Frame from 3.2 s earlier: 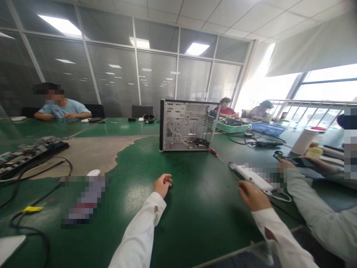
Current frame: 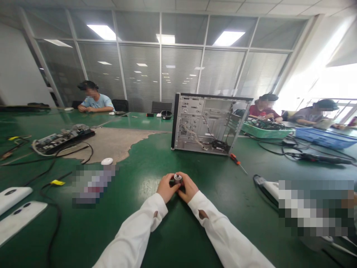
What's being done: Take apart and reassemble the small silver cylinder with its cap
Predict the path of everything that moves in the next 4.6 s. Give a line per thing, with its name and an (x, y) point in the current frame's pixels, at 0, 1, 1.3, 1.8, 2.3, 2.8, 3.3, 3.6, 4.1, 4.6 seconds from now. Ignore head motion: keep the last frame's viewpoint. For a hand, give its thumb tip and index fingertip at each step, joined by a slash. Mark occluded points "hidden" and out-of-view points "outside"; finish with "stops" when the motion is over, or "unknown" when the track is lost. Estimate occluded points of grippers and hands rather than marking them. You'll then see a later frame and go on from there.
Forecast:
left hand: (179, 186)/(178, 178) (178, 180)/(177, 176) (177, 179)/(177, 176) (176, 178)/(178, 176) (179, 181)/(179, 178) (180, 183)/(178, 178) (177, 180)/(179, 179) (180, 182)/(181, 180) (179, 182)/(177, 177) (176, 179)/(178, 177)
right hand: (180, 191)/(176, 175) (178, 195)/(179, 171) (177, 194)/(179, 173) (177, 191)/(179, 176) (177, 188)/(184, 174) (176, 193)/(181, 173) (176, 193)/(180, 173) stops

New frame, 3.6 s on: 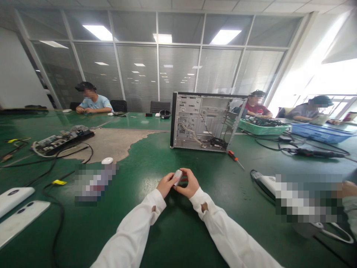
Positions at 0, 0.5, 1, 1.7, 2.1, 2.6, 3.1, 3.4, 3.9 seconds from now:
right hand: (176, 188)/(180, 171) (175, 190)/(178, 170) (177, 188)/(178, 172) (181, 177)/(178, 170) (184, 173)/(181, 169) (185, 172)/(182, 169) (185, 172)/(184, 171) (187, 171)/(185, 171) (184, 174)/(184, 173)

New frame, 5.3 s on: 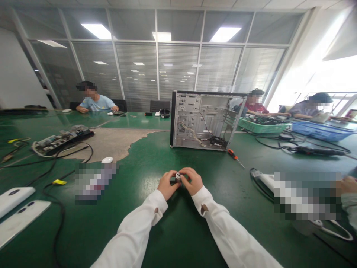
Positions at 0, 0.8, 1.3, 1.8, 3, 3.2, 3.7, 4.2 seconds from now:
small silver cylinder with white end: (178, 177) (177, 176) (175, 176) (175, 176) (276, 232) (331, 251) (323, 236) (322, 237)
tiny dark cap: hidden (187, 171) (188, 180) (186, 178) (186, 178) (186, 178) (186, 178) (180, 179)
left hand: (179, 184)/(179, 176) (178, 183)/(178, 175) (169, 182)/(174, 171) (168, 182)/(173, 172) (172, 182)/(178, 177) stops
right hand: (183, 177)/(179, 174) (189, 171)/(187, 172) (194, 180)/(189, 178) (199, 181)/(192, 176) (270, 236)/(271, 220) (321, 249)/(335, 237) (307, 234)/(318, 221) (188, 183)/(181, 179)

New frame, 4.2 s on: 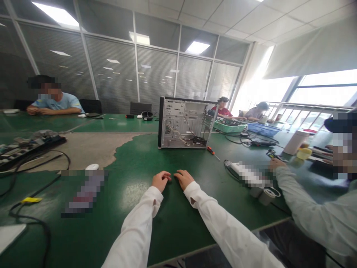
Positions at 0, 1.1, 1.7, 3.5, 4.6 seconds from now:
small silver cylinder: (255, 191) (255, 191) (255, 191) hidden (173, 172)
left hand: (166, 179)/(171, 175) (168, 179)/(172, 176) (168, 179)/(172, 176) (169, 211)/(173, 201) (175, 177)/(172, 172)
right hand: (181, 179)/(175, 176) (272, 191)/(273, 189) (277, 195)/(272, 190) (204, 184)/(200, 170) (178, 179)/(173, 167)

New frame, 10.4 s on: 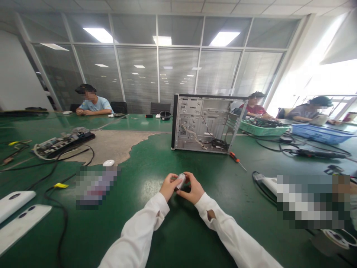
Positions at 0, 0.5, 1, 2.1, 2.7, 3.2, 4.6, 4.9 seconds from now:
left hand: (182, 179)/(179, 178) (177, 176)/(183, 178) (184, 180)/(180, 177) (178, 175)/(182, 174) (179, 175)/(185, 174) (183, 184)/(187, 174) (181, 179)/(179, 171) (181, 182)/(178, 174)
right hand: (180, 193)/(183, 174) (179, 192)/(183, 175) (183, 190)/(186, 173) (181, 188)/(182, 177) (188, 179)/(183, 183) (188, 178)/(184, 182) (188, 178)/(187, 178) (189, 180)/(189, 175)

